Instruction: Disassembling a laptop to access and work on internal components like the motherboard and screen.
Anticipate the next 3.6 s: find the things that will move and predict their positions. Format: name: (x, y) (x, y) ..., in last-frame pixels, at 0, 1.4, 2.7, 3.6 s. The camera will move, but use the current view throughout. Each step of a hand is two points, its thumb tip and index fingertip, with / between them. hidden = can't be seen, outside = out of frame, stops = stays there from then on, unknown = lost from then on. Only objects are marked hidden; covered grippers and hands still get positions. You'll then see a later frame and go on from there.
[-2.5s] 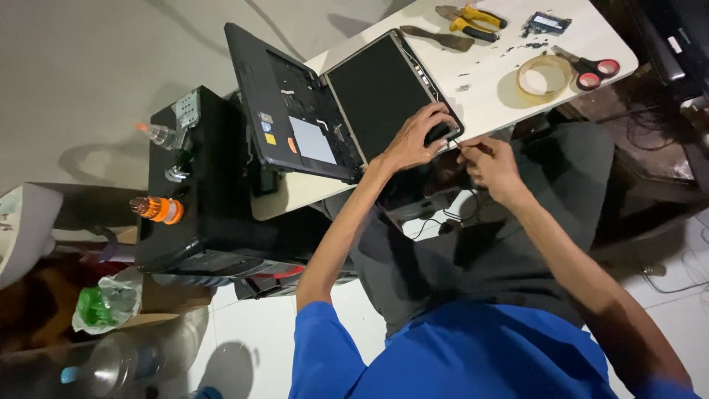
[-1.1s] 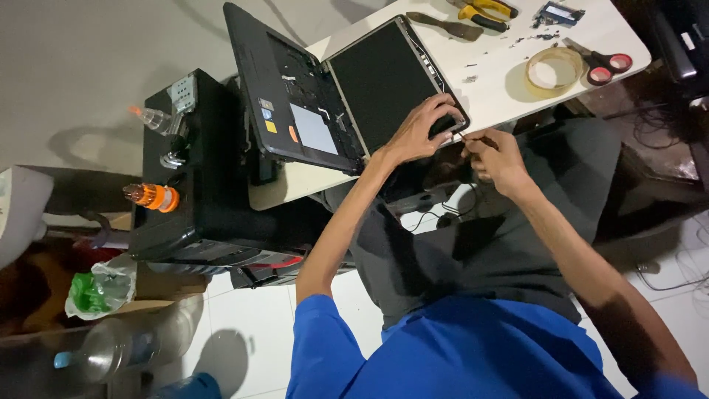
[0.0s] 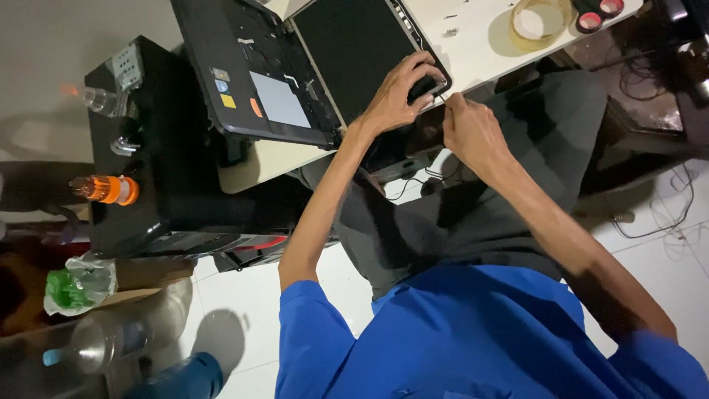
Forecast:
small orange-handled screwdriver: (450, 103) (448, 103) (470, 103) (439, 65)
left hand: (427, 102)/(439, 82) (427, 100)/(440, 86) (423, 108)/(424, 86) (430, 80)/(433, 75)
right hand: (453, 120)/(454, 113) (449, 127)/(445, 102) (472, 117)/(471, 103) (446, 59)/(443, 60)

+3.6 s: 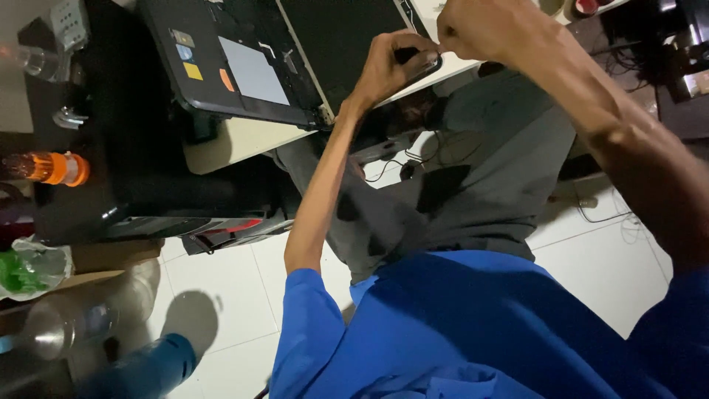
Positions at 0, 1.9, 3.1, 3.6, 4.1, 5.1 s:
black laptop: (294, 47) (288, 47) (288, 46) (287, 48) (286, 45) (290, 33)
small orange-handled screwdriver: (444, 42) hidden hidden hidden hidden (460, 7)
left hand: (436, 59)/(439, 54) (433, 52)/(423, 51) (431, 52)/(426, 45) (431, 49)/(424, 48) (428, 50)/(422, 43) (431, 85)/(432, 47)
right hand: (453, 36)/(448, 36) (455, 29)/(470, 28) (472, 63)/(481, 57) unknown

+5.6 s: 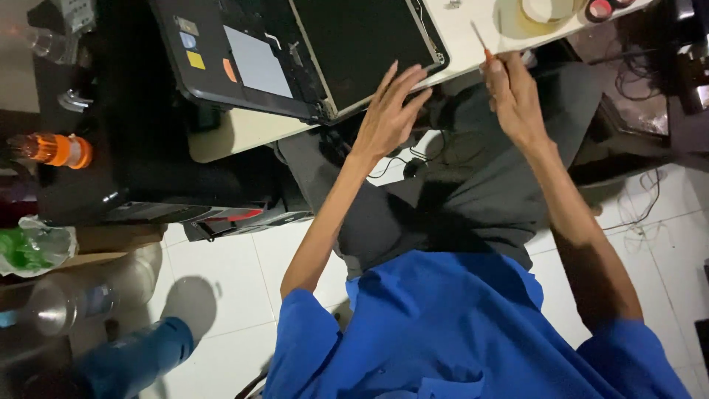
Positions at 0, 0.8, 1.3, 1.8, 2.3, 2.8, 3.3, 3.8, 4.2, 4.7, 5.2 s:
black laptop: (299, 44) (305, 64) (297, 43) (293, 39) (302, 42) (310, 60) (324, 72) (338, 75) (318, 72) (316, 63) (314, 65)
small orange-handled screwdriver: (487, 53) (431, 107) (434, 69) (455, 28) outside (432, 3) (441, 9) (449, 1) outside outside outside
left hand: (416, 106)/(430, 88) (289, 146)/(267, 130) (204, 95)/(179, 64) (182, 115)/(168, 86) (248, 148)/(216, 133) (318, 115)/(267, 98) (340, 123)/(279, 108) (289, 146)/(241, 135) (272, 156)/(232, 145) (281, 167)/(250, 151) (295, 179)/(266, 166)
right hand: (494, 64)/(487, 70) (437, 98)/(429, 74) (441, 70)/(449, 67) (442, 38)/(446, 44) outside (440, 12)/(434, 12) (452, 16)/(441, 12) outside outside outside outside

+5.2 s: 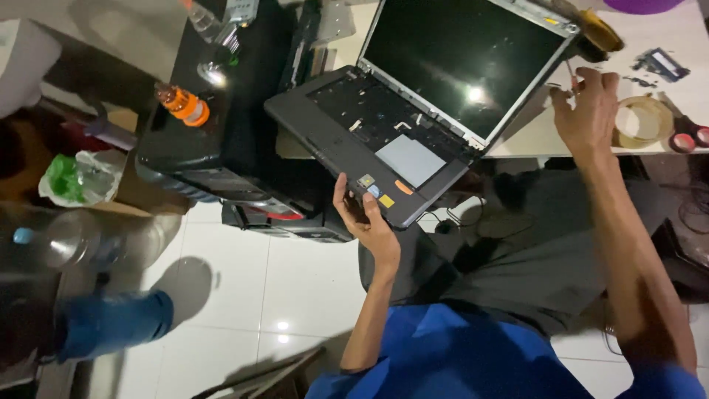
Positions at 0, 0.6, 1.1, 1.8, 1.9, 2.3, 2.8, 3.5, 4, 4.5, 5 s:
black laptop: (419, 106) (419, 107) (418, 110) (409, 117) (406, 118) (413, 115) (409, 120) (452, 201) (475, 218) (485, 240) (487, 247)
small orange-handled screwdriver: (575, 82) (561, 97) (549, 109) (546, 122) (546, 122) (546, 122) (546, 122) hidden hidden hidden hidden
left hand: (369, 197)/(345, 175) (370, 199)/(334, 178) (366, 197)/(335, 181) (349, 202)/(326, 187) (344, 199)/(326, 188) (350, 185)/(354, 183) (343, 192)/(341, 179) (346, 172)/(374, 122) (401, 185)/(444, 140) (448, 240)/(516, 220) (435, 288)/(499, 260)
right hand: (560, 89)/(576, 71) (545, 112)/(547, 97) (549, 110)/(550, 98) unknown

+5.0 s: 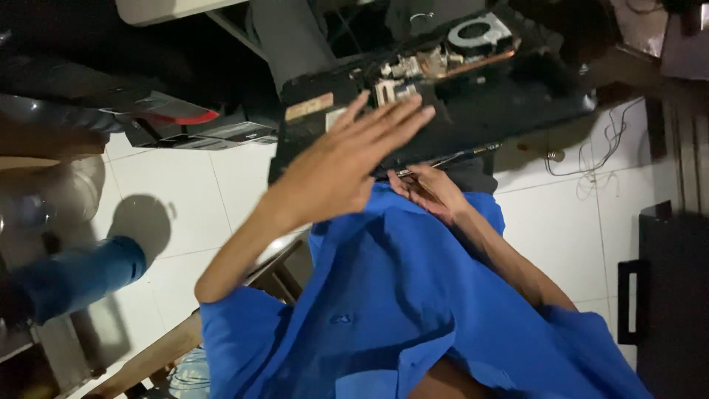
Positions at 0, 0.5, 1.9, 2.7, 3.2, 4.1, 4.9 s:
black laptop: (427, 100) (410, 110) (411, 109) (404, 117) (403, 112) stops
left hand: (358, 166)/(427, 112) (395, 189)/(429, 157) (326, 137)/(314, 122) (325, 134)/(318, 122) (369, 98)/(377, 86) (382, 101)/(388, 94) (388, 88)/(385, 84)
right hand: (417, 173)/(404, 172) (508, 149)/(515, 135) (523, 114)/(519, 102) (459, 41)/(461, 37) (466, 111)/(456, 94) (415, 93)/(409, 83) (405, 102)/(405, 95)

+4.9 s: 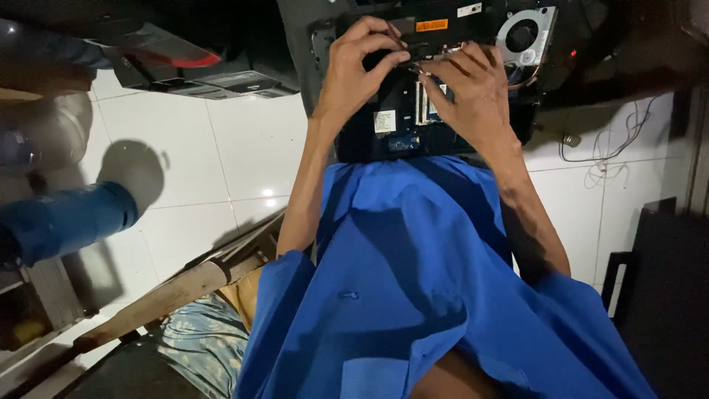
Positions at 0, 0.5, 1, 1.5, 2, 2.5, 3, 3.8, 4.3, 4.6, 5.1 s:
black laptop: (425, 83) (423, 75) (426, 70) (426, 65) (429, 66) (427, 65) (427, 62) (429, 62) (427, 60) (426, 60) (429, 55)
left hand: (406, 56)/(403, 52) (412, 55)/(421, 43) (403, 60)/(406, 50) (402, 57)/(400, 45) (401, 68)/(405, 50) (404, 59)/(411, 43) (408, 61)/(410, 52) (404, 59)/(413, 48) (403, 61)/(416, 52) (405, 66)/(414, 59) (406, 78)/(417, 56)
right hand: (423, 73)/(424, 65) (423, 66)/(424, 55) (423, 67)/(427, 62) (430, 57)/(430, 47) (432, 57)/(436, 28) (424, 83)/(424, 72) (424, 80)/(424, 65) (420, 77)/(419, 63) (421, 88)/(421, 73) stops

